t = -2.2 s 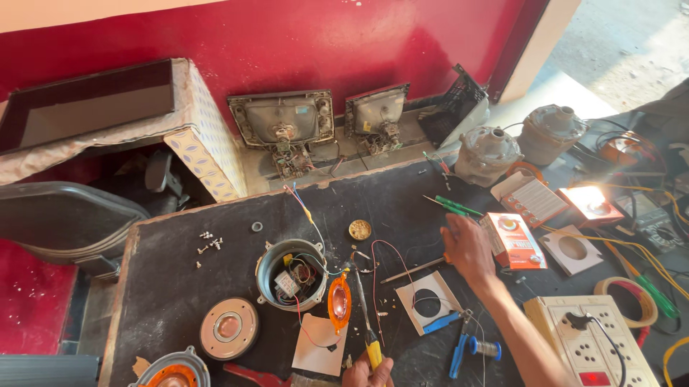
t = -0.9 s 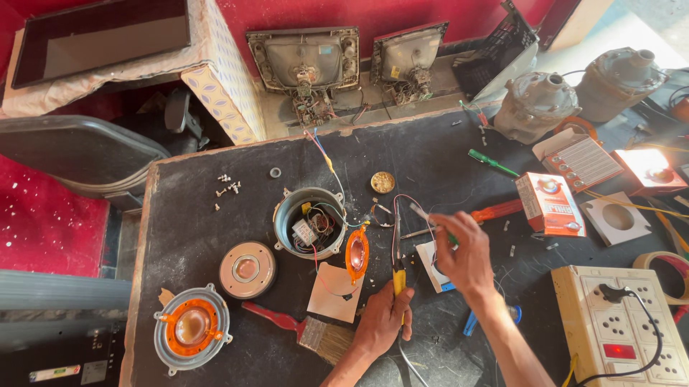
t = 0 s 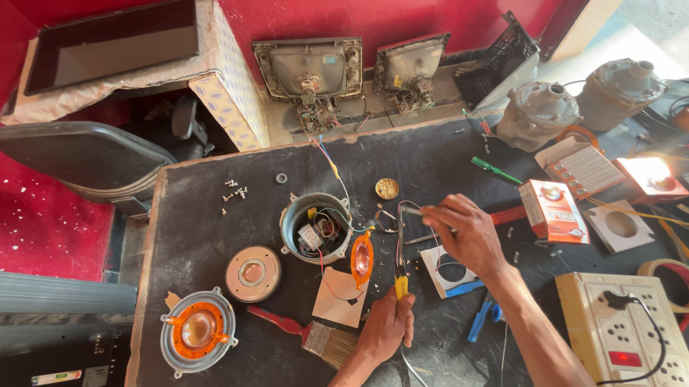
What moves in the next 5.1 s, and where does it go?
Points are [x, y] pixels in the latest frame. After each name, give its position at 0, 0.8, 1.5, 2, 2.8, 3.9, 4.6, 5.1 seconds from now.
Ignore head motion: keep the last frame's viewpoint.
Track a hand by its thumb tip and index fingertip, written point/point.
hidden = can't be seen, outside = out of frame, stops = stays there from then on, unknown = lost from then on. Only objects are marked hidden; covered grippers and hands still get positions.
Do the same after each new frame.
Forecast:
yellow-handled soldering iron: [402, 279] [402, 279] [403, 283] [404, 286] [402, 283] [398, 192] [451, 238] [435, 251]
small green screwdriver: [423, 214] [424, 209] [423, 210] [427, 216] [445, 190] [434, 193] stops
grey round metal housing with wiring: [317, 228] [317, 228] [317, 228] [317, 228] [317, 228] [317, 228] [317, 228] [311, 210]
orange speaker diaphragm: [362, 259] [362, 259] [362, 259] [362, 259] [362, 259] [362, 259] [362, 259] [355, 241]
left hand: [413, 292]/[412, 307] [413, 294]/[411, 305] [414, 297]/[412, 304] [414, 299]/[413, 304] [414, 298]/[413, 304] [406, 204]/[418, 211] [389, 275]/[371, 261] [343, 238]/[332, 222]
right hand: [423, 220]/[421, 209] [429, 215]/[427, 205] [430, 219]/[426, 207] [435, 221]/[431, 211] [443, 192]/[443, 184] [397, 328]/[410, 288] [473, 270]/[473, 251] [466, 284]/[459, 264]

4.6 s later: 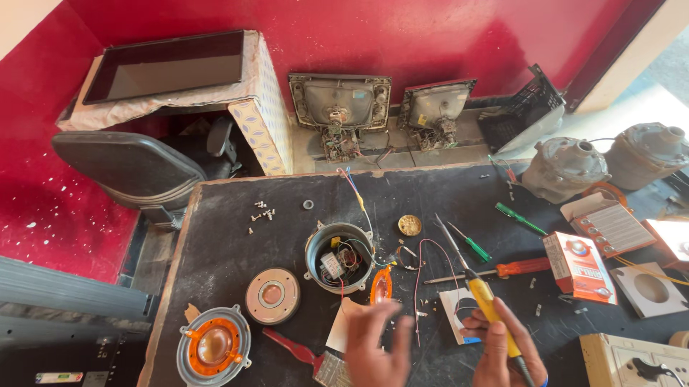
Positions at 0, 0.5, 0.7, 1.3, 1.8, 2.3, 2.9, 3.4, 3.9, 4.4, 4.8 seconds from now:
yellow-handled soldering iron: [477, 286] [458, 297] [460, 299] [476, 290] [446, 247] [445, 247] [484, 269] [478, 272] [480, 284] [498, 261] [520, 259]
grey round metal housing with wiring: [339, 258] [338, 242] [342, 231] stops
orange speaker diaphragm: [381, 288] [377, 277] [380, 266] [385, 265] stops
left hand: [411, 317]/[393, 300] [367, 273]/[357, 256] [371, 258]/[359, 242] [383, 309]/[364, 286] [378, 307]/[363, 287] [379, 308]/[364, 287] [378, 309]/[364, 287] [378, 311]/[364, 288] [377, 312]/[364, 289] [401, 323]/[398, 300] outside/[534, 382]
right hand: [499, 322]/[499, 302] [489, 336]/[483, 314] [487, 335]/[483, 315] [522, 301]/[501, 296] [458, 245]/[455, 246] [455, 246]/[452, 245] [503, 266]/[492, 274] [486, 267]/[481, 277] [480, 271]/[473, 286] [529, 273]/[500, 268] [574, 286]/[548, 277]

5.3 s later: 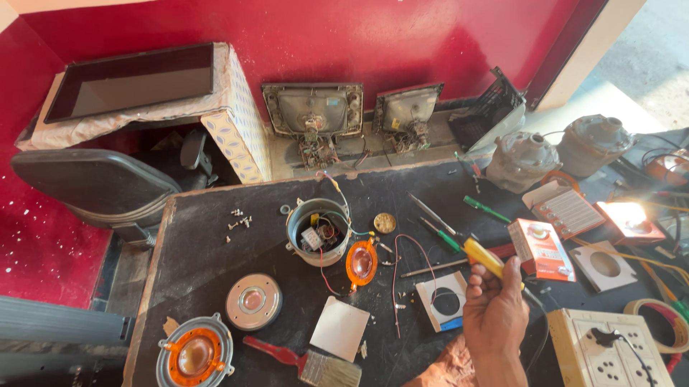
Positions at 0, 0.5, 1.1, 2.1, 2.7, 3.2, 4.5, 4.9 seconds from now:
yellow-handled soldering iron: [472, 247] [452, 246] [445, 280] [451, 301] [450, 314] [447, 304] [409, 253] [410, 251]
blue solder wire spool: hidden [406, 300] [348, 299] [308, 313] [311, 334] [315, 337] [310, 336] [339, 300]
left hand: [487, 352]/[497, 347] [403, 314]/[408, 291] [359, 302]/[357, 288] [310, 307]/[315, 305] [343, 319]/[329, 332] [342, 316]/[332, 313] [332, 314]/[329, 311] [353, 280]/[348, 280]
right hand: [518, 261]/[488, 259] [500, 256]/[469, 252] [493, 284]/[460, 282] [502, 301]/[466, 304] [492, 298]/[466, 313] [492, 296]/[463, 306] [411, 258]/[416, 252] [408, 264]/[418, 253]

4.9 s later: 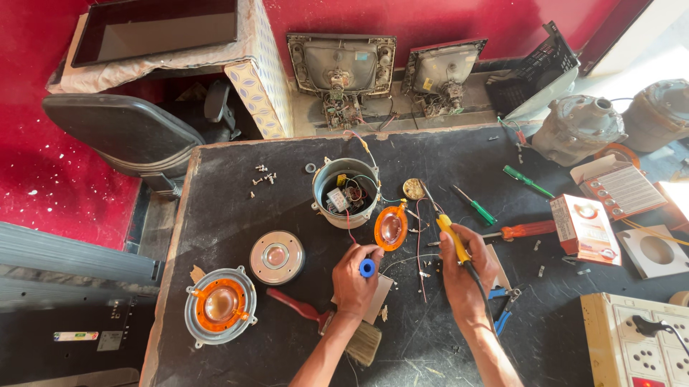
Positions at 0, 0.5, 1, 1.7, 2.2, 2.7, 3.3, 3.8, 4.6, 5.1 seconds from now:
yellow-handled soldering iron: [445, 223] [446, 226] [437, 231] [447, 262] [451, 285] [462, 265] [459, 248] [459, 246] [463, 249] [465, 249]
blue solder wire spool: [367, 268] [363, 254] [363, 254] [359, 246] [357, 288] [368, 292] [369, 283] stops
white square card: [376, 295] [372, 289] [367, 281] stops
left hand: [380, 248]/[375, 247] [377, 237]/[372, 239] [378, 236]/[372, 239] [375, 237]/[371, 238] [375, 275]/[370, 274] [379, 281]/[378, 276] [383, 272]/[379, 270] stops
right hand: [441, 237]/[453, 226] [445, 241]/[456, 230] [435, 248]/[445, 237] [449, 279]/[458, 268] [453, 304]/[465, 291] [466, 281]/[473, 269] [463, 262]/[471, 251] [463, 261]/[470, 251] [467, 263]/[475, 253] [468, 264]/[476, 254]

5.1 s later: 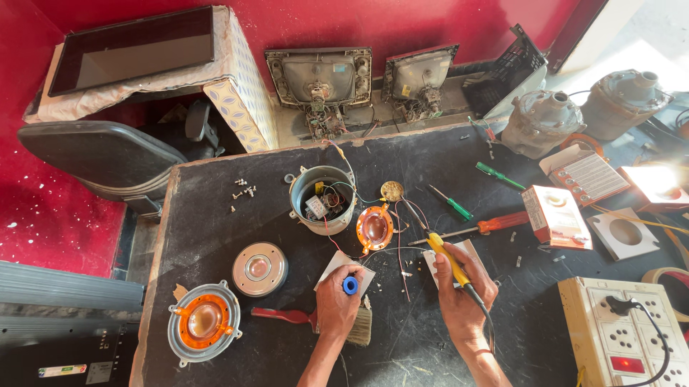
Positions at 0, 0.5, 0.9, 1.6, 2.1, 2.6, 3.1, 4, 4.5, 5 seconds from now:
yellow-handled soldering iron: [435, 241] [436, 241] [436, 241] [436, 242] [434, 241] [430, 210] [421, 212] [427, 212] [473, 234] [464, 239]
blue solder wire spool: [350, 285] [350, 285] [350, 285] [351, 286] [350, 286] [350, 285] [350, 287] [351, 287] [344, 285] [363, 262]
left hand: [364, 271]/[359, 270] [364, 271]/[359, 269] [364, 271]/[359, 270] [364, 272]/[359, 271] [364, 272]/[359, 270] [362, 272]/[357, 269] [361, 273]/[356, 270] [362, 273]/[357, 270] [358, 267]/[353, 265] [376, 232]/[369, 225]
right hand: [438, 255]/[446, 245] [440, 255]/[448, 244] [440, 256]/[447, 245] [439, 256]/[447, 245] [439, 256]/[446, 245] [431, 219]/[438, 211] [423, 218]/[430, 210] [434, 220]/[437, 212] [502, 230]/[483, 236] [486, 229]/[475, 247]

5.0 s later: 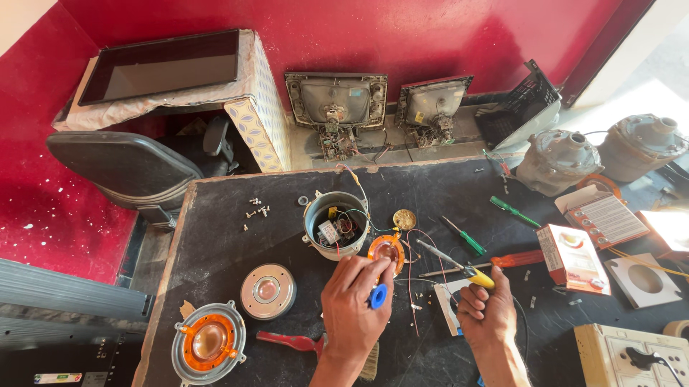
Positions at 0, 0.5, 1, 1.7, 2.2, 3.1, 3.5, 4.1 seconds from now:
blue solder wire spool: [377, 297] [390, 280] [391, 277] [389, 279] [390, 279] [390, 276] [392, 275] [390, 281]
left hand: [391, 267]/[385, 259] [397, 252]/[395, 245] [398, 259]/[396, 242] [395, 260]/[393, 244] [396, 265]/[394, 244] [392, 266]/[392, 244] [390, 269]/[394, 245] [388, 273]/[393, 252]

